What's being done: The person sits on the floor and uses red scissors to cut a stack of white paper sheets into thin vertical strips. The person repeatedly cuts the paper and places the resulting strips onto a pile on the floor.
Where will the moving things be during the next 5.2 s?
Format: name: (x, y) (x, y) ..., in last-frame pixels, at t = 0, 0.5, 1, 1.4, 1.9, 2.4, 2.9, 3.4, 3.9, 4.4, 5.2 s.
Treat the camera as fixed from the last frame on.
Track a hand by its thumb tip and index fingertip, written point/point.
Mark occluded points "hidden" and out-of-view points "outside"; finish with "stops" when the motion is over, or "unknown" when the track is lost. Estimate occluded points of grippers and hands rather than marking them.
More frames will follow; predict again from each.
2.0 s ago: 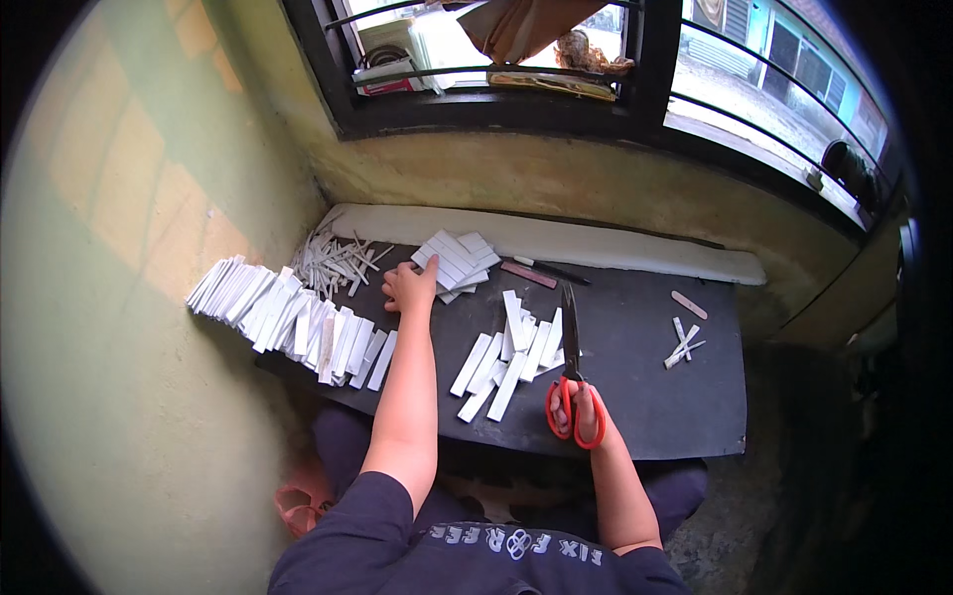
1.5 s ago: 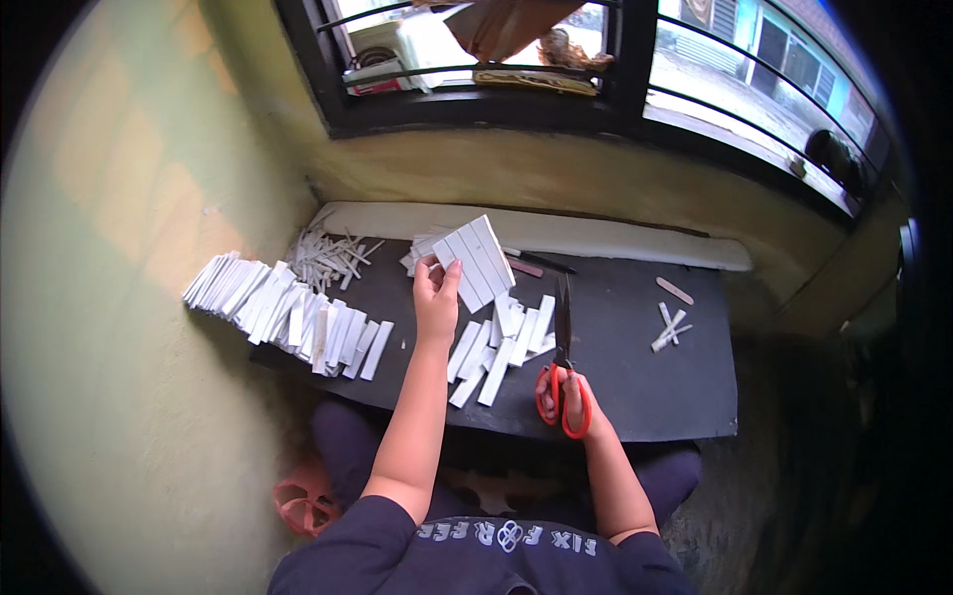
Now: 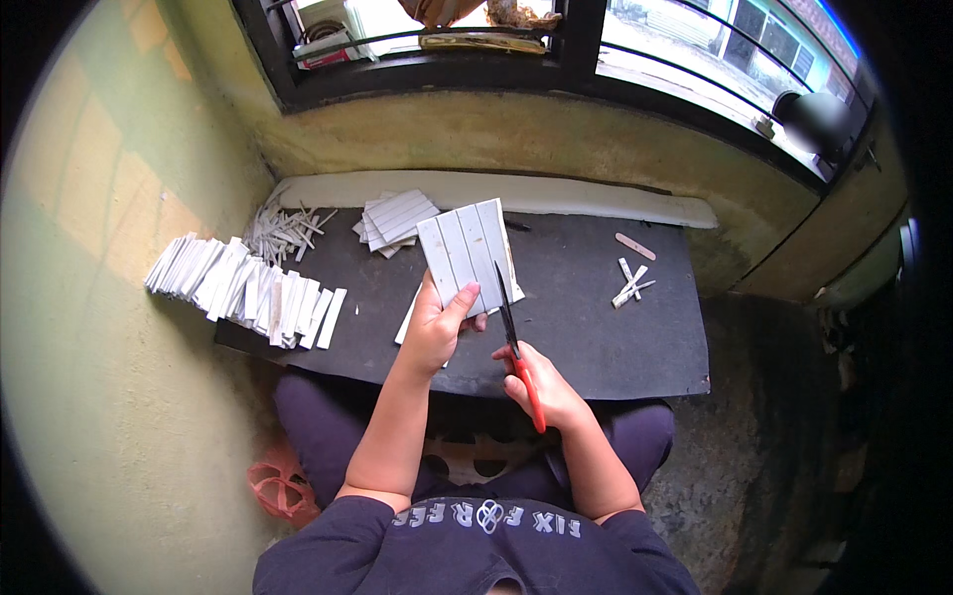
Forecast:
red-handled scissors: (515, 350) (513, 346) (509, 342) (505, 339) (504, 337) (499, 336) (494, 336) (496, 345) (505, 342) (503, 340) (498, 335)
white lined paper sheet: (468, 259) (467, 258) (463, 257) (459, 256) (454, 255) (450, 253) (437, 261) (442, 277) (463, 293) stops
left hand: (475, 283)/(468, 259) (473, 284)/(468, 259) (468, 280)/(466, 255) (464, 279)/(460, 256) (461, 276)/(458, 254) (453, 275)/(450, 253) (426, 242)/(420, 222) (434, 256)/(425, 239) (458, 275)/(449, 262) stops
right hand: (497, 382)/(503, 358) (499, 373)/(500, 361) (493, 371)/(502, 362) (487, 371)/(504, 365) (485, 365)/(505, 367) (477, 365)/(508, 365) (475, 367)/(509, 366) (491, 374)/(498, 376) (489, 374)/(497, 368) (487, 367)/(498, 367) (476, 364)/(505, 368)

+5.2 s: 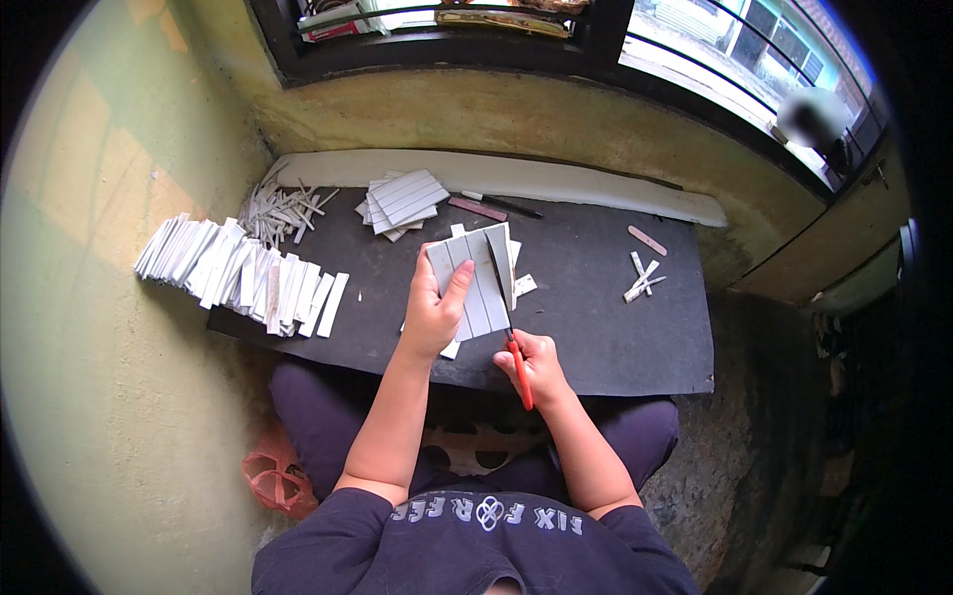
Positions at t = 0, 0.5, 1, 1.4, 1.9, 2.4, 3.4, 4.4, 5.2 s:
red-handled scissors: (509, 327) (507, 325) (520, 329) (515, 326) (512, 324) (508, 333) (595, 305) (514, 346) (514, 343)
white lined paper sheet: (471, 281) (465, 279) (484, 293) (479, 290) (473, 286) (424, 235) (545, 290) (482, 257) (483, 254)
left hand: (469, 264)/(461, 248) (463, 262)/(455, 246) (484, 276)/(475, 264) (478, 273)/(470, 257) (477, 294)/(464, 268) (429, 264)/(421, 246) (490, 285)/(479, 271) (481, 278)/(476, 266) (484, 276)/(476, 259)
right hand: (487, 357)/(514, 361) (483, 353)/(514, 358) (500, 351)/(509, 354) (493, 349)/(505, 354) (493, 336)/(498, 348) (495, 365)/(505, 361) (557, 311)/(556, 315) (498, 377)/(500, 353) (494, 373)/(503, 354)

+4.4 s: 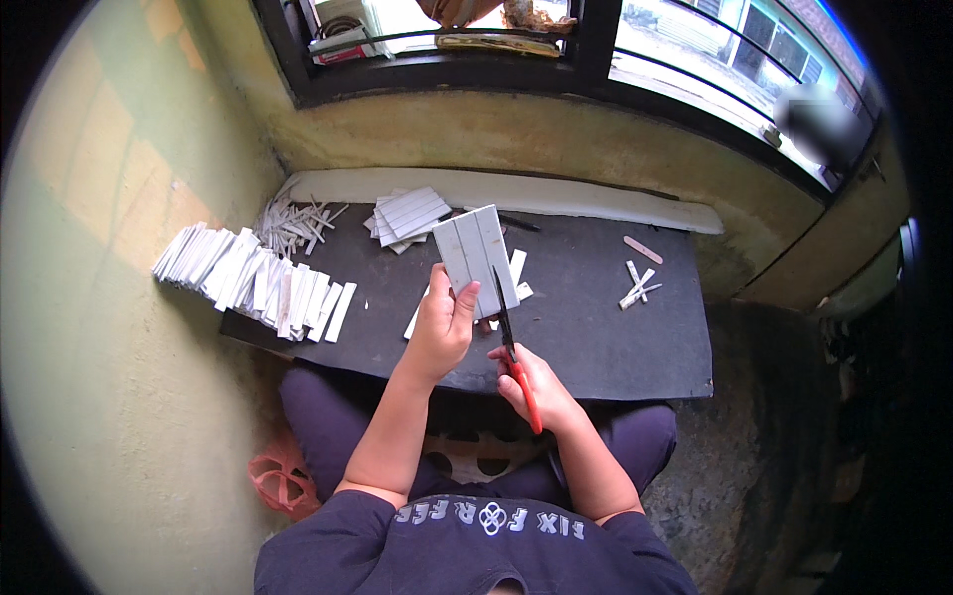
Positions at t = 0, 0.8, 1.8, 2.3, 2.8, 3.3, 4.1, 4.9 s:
white lined paper sheet: (476, 263) (478, 261) (465, 259) (469, 259) (466, 257) (466, 255) (449, 267) (481, 298)
left hand: (474, 282)/(471, 272) (478, 281)/(472, 266) (462, 276)/(460, 266) (467, 277)/(465, 270) (467, 274)/(464, 266) (467, 274)/(463, 267) (429, 246)/(442, 236) (472, 280)/(471, 278)
right hand: (494, 378)/(497, 357) (490, 374)/(500, 358) (493, 380)/(493, 353) (491, 375)/(494, 356) (487, 367)/(495, 358) (483, 361)/(501, 362) (479, 362)/(508, 373) (496, 365)/(508, 370)

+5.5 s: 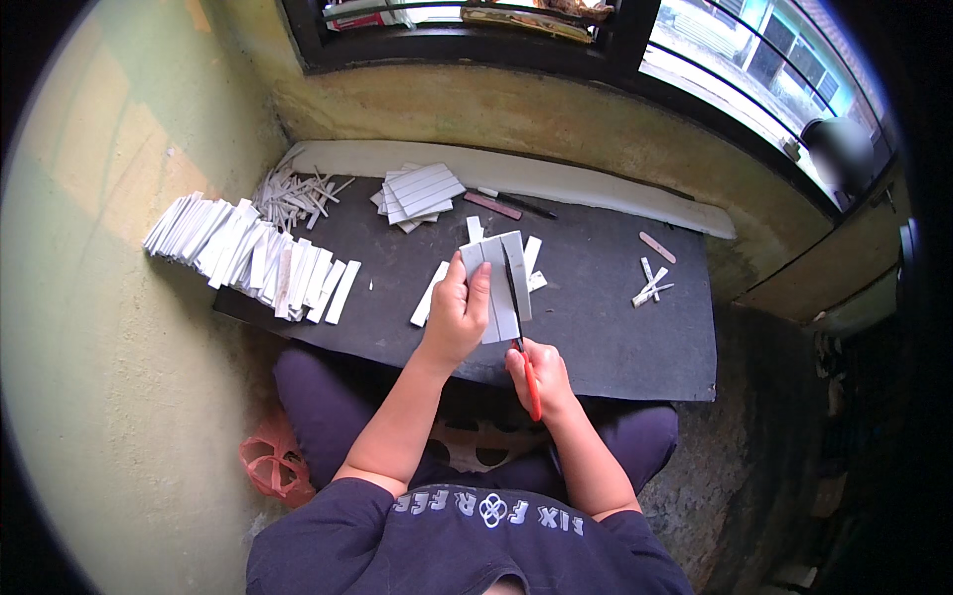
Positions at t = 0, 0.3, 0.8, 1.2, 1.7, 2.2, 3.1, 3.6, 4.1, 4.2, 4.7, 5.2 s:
white lined paper sheet: (494, 287) (492, 285) (493, 294) (502, 306) (499, 304) (503, 320) (474, 248) stops
left hand: (486, 267)/(486, 266) (482, 265)/(486, 259) (485, 273)/(489, 265) (497, 286)/(497, 271) (494, 286)/(494, 272) (496, 320)/(492, 288) (476, 282)/(475, 254) (480, 285)/(476, 252) (478, 283)/(476, 252) (477, 282)/(476, 251) (476, 278)/(475, 249) (450, 230)/(454, 246)
right hand: (502, 353)/(514, 365) (497, 351)/(512, 366) (501, 352)/(516, 362) (507, 353)/(517, 360) (503, 349)/(509, 360) (509, 334)/(512, 359) (494, 373)/(510, 369) (493, 372)/(509, 368) (488, 368)/(512, 371) stops

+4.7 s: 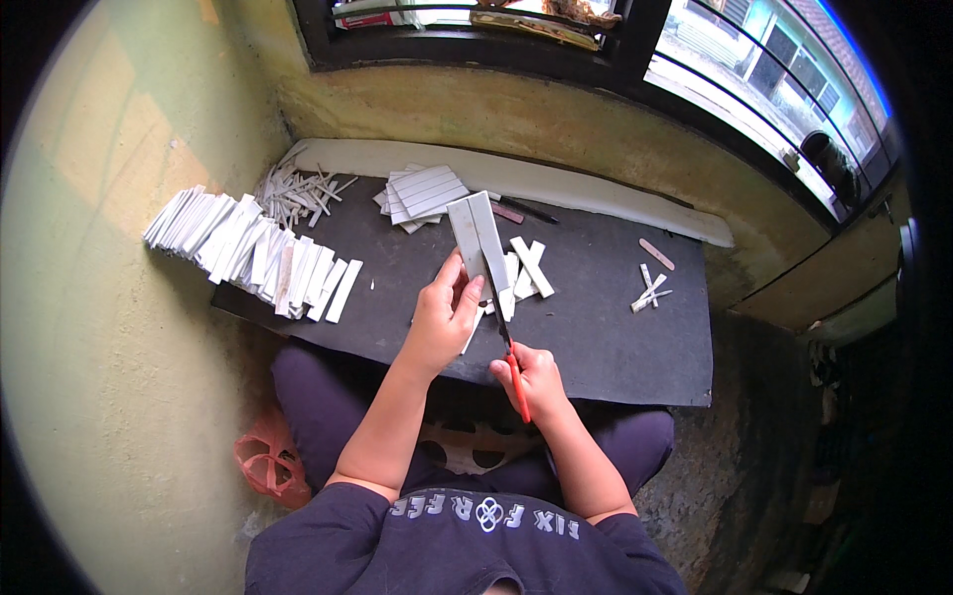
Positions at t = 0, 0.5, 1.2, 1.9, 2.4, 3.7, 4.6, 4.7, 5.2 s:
white lined paper sheet: (478, 245) (474, 248) (495, 280) (489, 278) (482, 275) (498, 305) (495, 300) (498, 307) (498, 312)
left hand: (480, 280)/(480, 251) (455, 231)/(459, 247) (487, 261)/(477, 279) (477, 259)/(470, 278) (462, 243)/(466, 264) (489, 267)/(489, 281) (488, 259)/(490, 271) (494, 266)/(496, 276) (494, 273)/(496, 284)
right hand: (484, 366)/(514, 374) (484, 365)/(513, 372) (498, 369)/(509, 369) (489, 364)/(511, 374) (486, 358)/(508, 373) (497, 355)/(509, 375) (496, 343)/(509, 371) stops

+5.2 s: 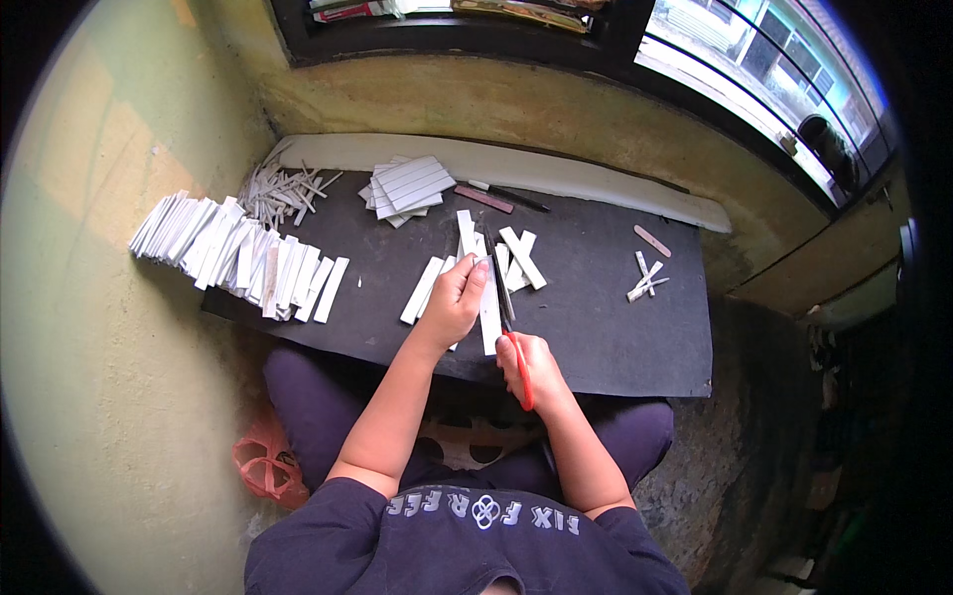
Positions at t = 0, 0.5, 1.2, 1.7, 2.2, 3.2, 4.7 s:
red-handled scissors: (508, 327) (535, 314) (555, 311) (547, 313) (556, 312) (552, 309) (553, 286)
white lined paper sheet: (488, 306) (477, 280) (508, 239) (482, 246) (484, 251) (488, 261) hidden
white lined paper sheet: (412, 181) (412, 181) (412, 181) (412, 181) (412, 181) (412, 181) (488, 190)
left hand: (483, 266)/(486, 278) (482, 247)/(470, 255) (502, 248)/(505, 237) (478, 233)/(478, 225) (515, 252)/(531, 244) (478, 224)/(469, 215) (451, 168)/(454, 161)
right hand: (492, 336)/(504, 364) (544, 313)/(518, 354) (569, 310)/(535, 350) (560, 311)/(530, 353) (571, 310)/(536, 349) (575, 311)/(529, 348) (542, 298)/(532, 305)

